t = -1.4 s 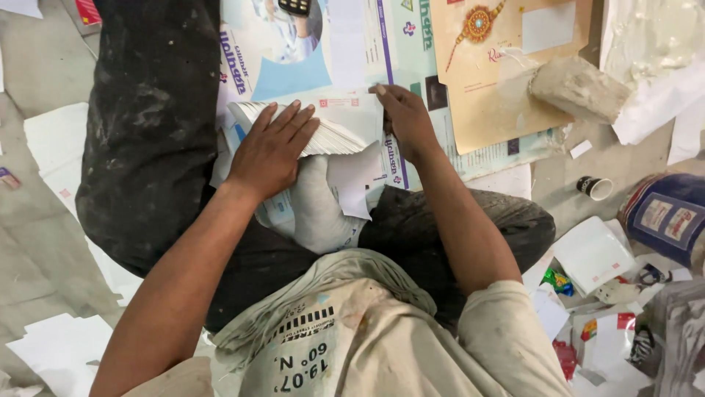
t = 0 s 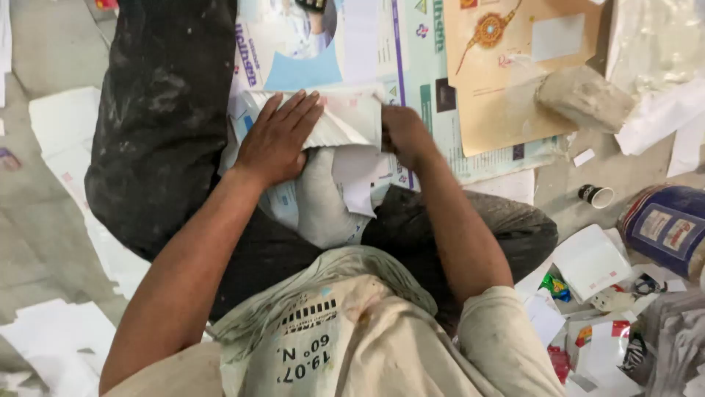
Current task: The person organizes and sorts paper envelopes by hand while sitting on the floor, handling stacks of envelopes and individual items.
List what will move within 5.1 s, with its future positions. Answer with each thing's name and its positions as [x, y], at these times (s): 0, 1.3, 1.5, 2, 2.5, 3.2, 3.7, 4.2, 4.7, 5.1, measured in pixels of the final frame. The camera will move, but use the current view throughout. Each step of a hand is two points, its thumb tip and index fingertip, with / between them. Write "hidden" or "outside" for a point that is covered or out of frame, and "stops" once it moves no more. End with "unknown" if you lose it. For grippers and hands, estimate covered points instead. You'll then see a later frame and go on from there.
right hand: [378, 108]/[372, 112] [373, 133]/[378, 114] [380, 144]/[375, 121] [381, 136]/[377, 129] [369, 126]/[374, 106] [367, 103]/[373, 97] [360, 107]/[357, 97] [365, 115]/[364, 88] [369, 133]/[368, 124] [369, 121]/[370, 105]

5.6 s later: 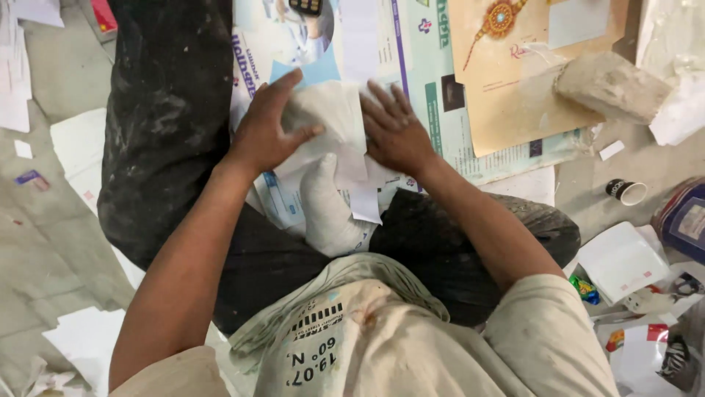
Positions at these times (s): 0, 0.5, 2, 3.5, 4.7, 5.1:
fanned stack of white envelopes: [322, 124] [334, 136] [317, 126] [316, 127] [318, 131] [311, 129]
left hand: [315, 128]/[303, 77] [335, 48]/[332, 15] [290, 123]/[295, 114] [288, 125]/[297, 117] [293, 127]/[304, 124] [285, 124]/[299, 121]
right hand: [372, 130]/[367, 110] [380, 111]/[374, 102] [368, 124]/[362, 119] [365, 156]/[365, 148] [357, 138]/[354, 118] [359, 153]/[355, 141]

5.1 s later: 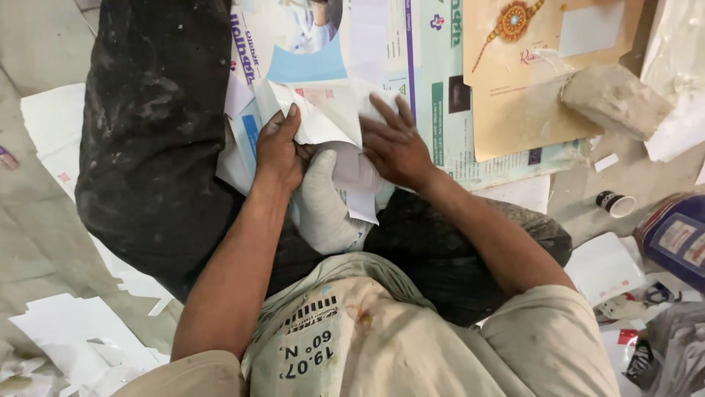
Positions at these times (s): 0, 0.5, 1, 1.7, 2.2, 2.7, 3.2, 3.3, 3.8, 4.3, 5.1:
left hand: [298, 106]/[311, 103] [315, 112]/[324, 107] [308, 108]/[322, 107] [302, 107]/[316, 109] [306, 110]/[321, 112] [298, 105]/[316, 107] [299, 104]/[317, 108] [303, 107]/[318, 112] [297, 102]/[317, 106] [300, 103]/[318, 107] [309, 105]/[317, 113]
right hand: [370, 141]/[366, 129] [376, 134]/[380, 131] [372, 141]/[371, 129] [366, 150]/[366, 140] [359, 130]/[365, 112] [353, 136]/[357, 102] [366, 149]/[368, 141] [361, 132]/[366, 118] [364, 136]/[356, 108] [365, 141]/[364, 130] [332, 129]/[338, 119]

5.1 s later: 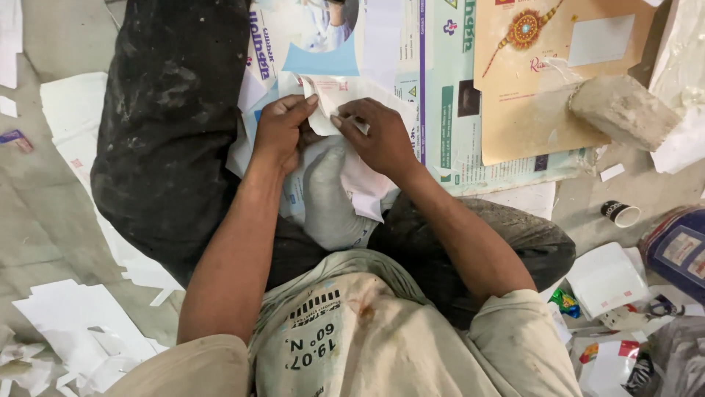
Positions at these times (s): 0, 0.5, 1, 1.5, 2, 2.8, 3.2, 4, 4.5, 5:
fanned stack of white envelopes: [328, 104] [330, 107] [330, 105] [331, 104] [332, 110] [334, 104] [328, 106] [349, 117] [357, 111] [362, 107]
left hand: [313, 99]/[320, 107] [307, 101]/[315, 100] [301, 101]/[315, 99] [303, 101]/[316, 100] [300, 99]/[318, 102] [314, 103]/[326, 100] [302, 99]/[318, 97] [338, 114]/[338, 82] [352, 114]/[349, 92] [359, 97]/[365, 77]
right hand: [335, 123]/[342, 113] [363, 106]/[364, 98] [358, 135]/[362, 111] [359, 142]/[357, 116] [361, 150]/[357, 117] [345, 121]/[358, 98] [349, 103]/[358, 91] [368, 112]/[368, 99] [373, 105]/[386, 98] [373, 131]/[379, 108]

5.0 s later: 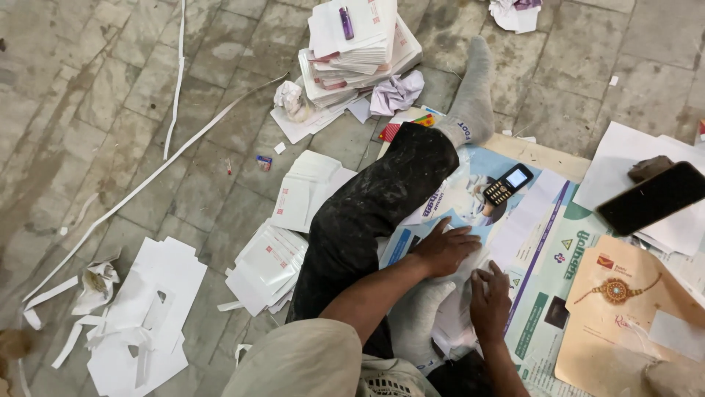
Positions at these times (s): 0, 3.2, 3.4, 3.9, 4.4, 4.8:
fanned stack of white envelopes: [463, 259] [488, 250] stops
left hand: [466, 251]/[477, 242] [396, 96]/[391, 101] [412, 177]/[391, 167] [438, 193]/[426, 196] [436, 175]/[436, 182] [417, 182]/[421, 186]
right hand: [467, 278]/[478, 266] outside [597, 223]/[600, 230] [527, 253]/[528, 243] [522, 248]/[527, 237] [530, 252]/[533, 243]

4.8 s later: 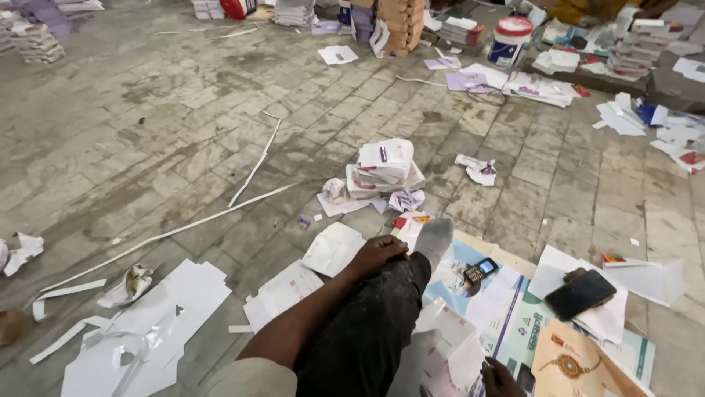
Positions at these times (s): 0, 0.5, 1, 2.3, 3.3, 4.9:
stack of white envelopes with red stamps: [334, 249] hidden hidden [372, 184] [331, 199] [444, 241]
left hand: [403, 248]/[405, 255] [369, 191]/[367, 195] [358, 188]/[355, 193] [333, 231]/[333, 226] [328, 242]/[325, 237] [436, 257]/[448, 247]
right hand: [483, 367]/[488, 359] [497, 363]/[500, 357] [501, 356]/[504, 352] [351, 266]/[357, 252] [343, 282]/[347, 268] [406, 367]/[410, 353]

